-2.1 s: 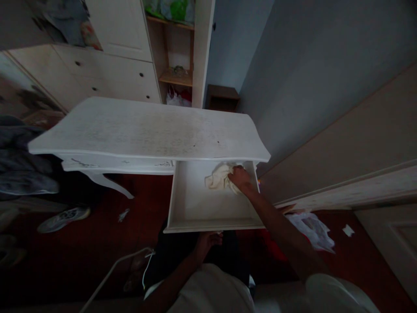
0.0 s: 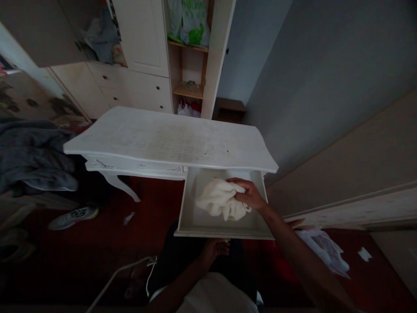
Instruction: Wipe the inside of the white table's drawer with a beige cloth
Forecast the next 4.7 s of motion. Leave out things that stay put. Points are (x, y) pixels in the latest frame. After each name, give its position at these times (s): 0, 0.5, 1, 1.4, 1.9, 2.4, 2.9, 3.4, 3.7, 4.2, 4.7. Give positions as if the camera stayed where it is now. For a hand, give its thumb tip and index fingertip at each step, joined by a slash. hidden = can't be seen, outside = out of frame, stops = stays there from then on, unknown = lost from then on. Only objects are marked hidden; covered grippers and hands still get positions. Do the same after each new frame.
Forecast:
beige cloth: (222, 199) (240, 141) (228, 146) (232, 148) stops
white table drawer: (224, 204) (224, 204) (224, 204) (224, 204) (223, 202) (223, 197) (224, 181) (221, 175) stops
left hand: (222, 239)/(224, 242) (222, 239)/(224, 242) (224, 238)/(224, 244) (224, 238)/(224, 241) (227, 237)/(226, 239) (229, 231)/(228, 235) (229, 206)/(229, 212) (224, 178)/(224, 182) (223, 171)/(223, 174) (222, 181)/(219, 182) (197, 140)/(198, 141)
right hand: (230, 195)/(226, 189) (246, 142)/(244, 135) (231, 153)/(231, 143) (261, 151)/(257, 150) (258, 158)/(257, 153) (258, 159)/(257, 153) stops

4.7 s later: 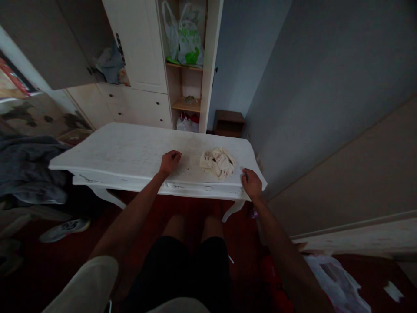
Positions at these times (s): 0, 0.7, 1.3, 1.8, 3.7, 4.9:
beige cloth: (218, 163) (218, 163) (213, 163) (178, 207) (205, 197) (182, 200)
left hand: (179, 155)/(181, 156) (168, 152)/(171, 151) (171, 153)/(173, 153) stops
right hand: (245, 175)/(241, 170) (244, 175)/(242, 171) (211, 167)/(216, 159) (185, 210)/(186, 198) (206, 196)/(214, 192) (186, 204)/(185, 194)

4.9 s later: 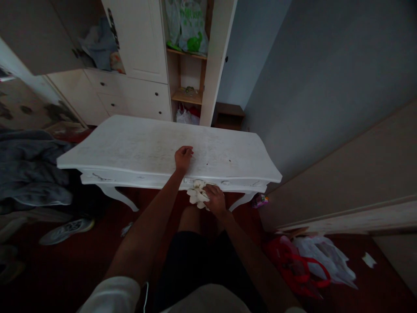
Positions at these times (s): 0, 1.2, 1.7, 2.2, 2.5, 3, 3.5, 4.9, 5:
beige cloth: (199, 194) (277, 146) (225, 155) (230, 155) stops
right hand: (205, 198)/(203, 188) (285, 150)/(304, 141) (227, 161)/(229, 149) unknown

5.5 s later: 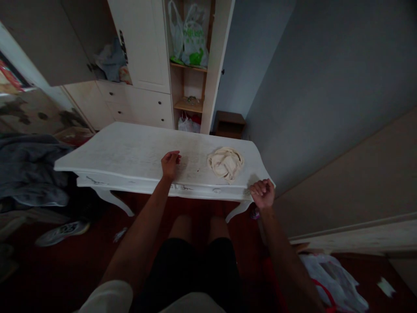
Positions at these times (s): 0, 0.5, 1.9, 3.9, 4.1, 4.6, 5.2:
beige cloth: (225, 163) (225, 163) (225, 163) (225, 163) (225, 163) (225, 164) (222, 174)
white table drawer: (215, 190) (215, 191) (219, 212) (221, 228) stops
left hand: (177, 153)/(179, 153) (177, 153)/(179, 153) (180, 154)/(182, 154) (181, 155)/(182, 154) (182, 156)/(183, 155) (221, 156)/(222, 151) (227, 175)/(226, 163)
right hand: (265, 179)/(264, 184) (220, 190)/(215, 194) (219, 245)/(215, 251) (214, 267)/(208, 277) (215, 266)/(209, 273) stops

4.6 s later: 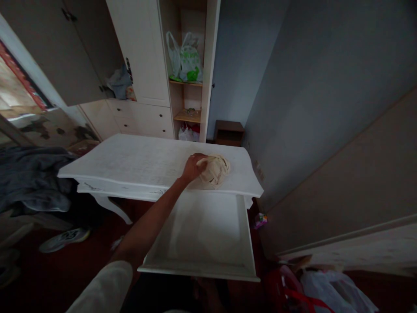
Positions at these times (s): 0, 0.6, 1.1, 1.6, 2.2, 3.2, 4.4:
beige cloth: (213, 170) (211, 180) (185, 206) (187, 205) (210, 207) (224, 210) hidden
left hand: (206, 162)/(208, 158) (214, 181)/(214, 169) (187, 209)/(184, 200) (193, 197)/(187, 193) (219, 199)/(210, 197) (233, 214)/(234, 208) unknown

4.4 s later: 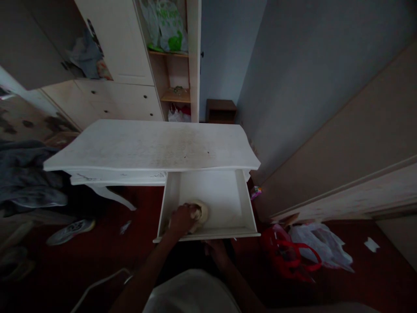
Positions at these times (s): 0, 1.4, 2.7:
beige cloth: hidden (183, 187) (224, 183)
right hand: (207, 239)/(204, 241) (208, 239)/(208, 250) (207, 240)/(206, 253)

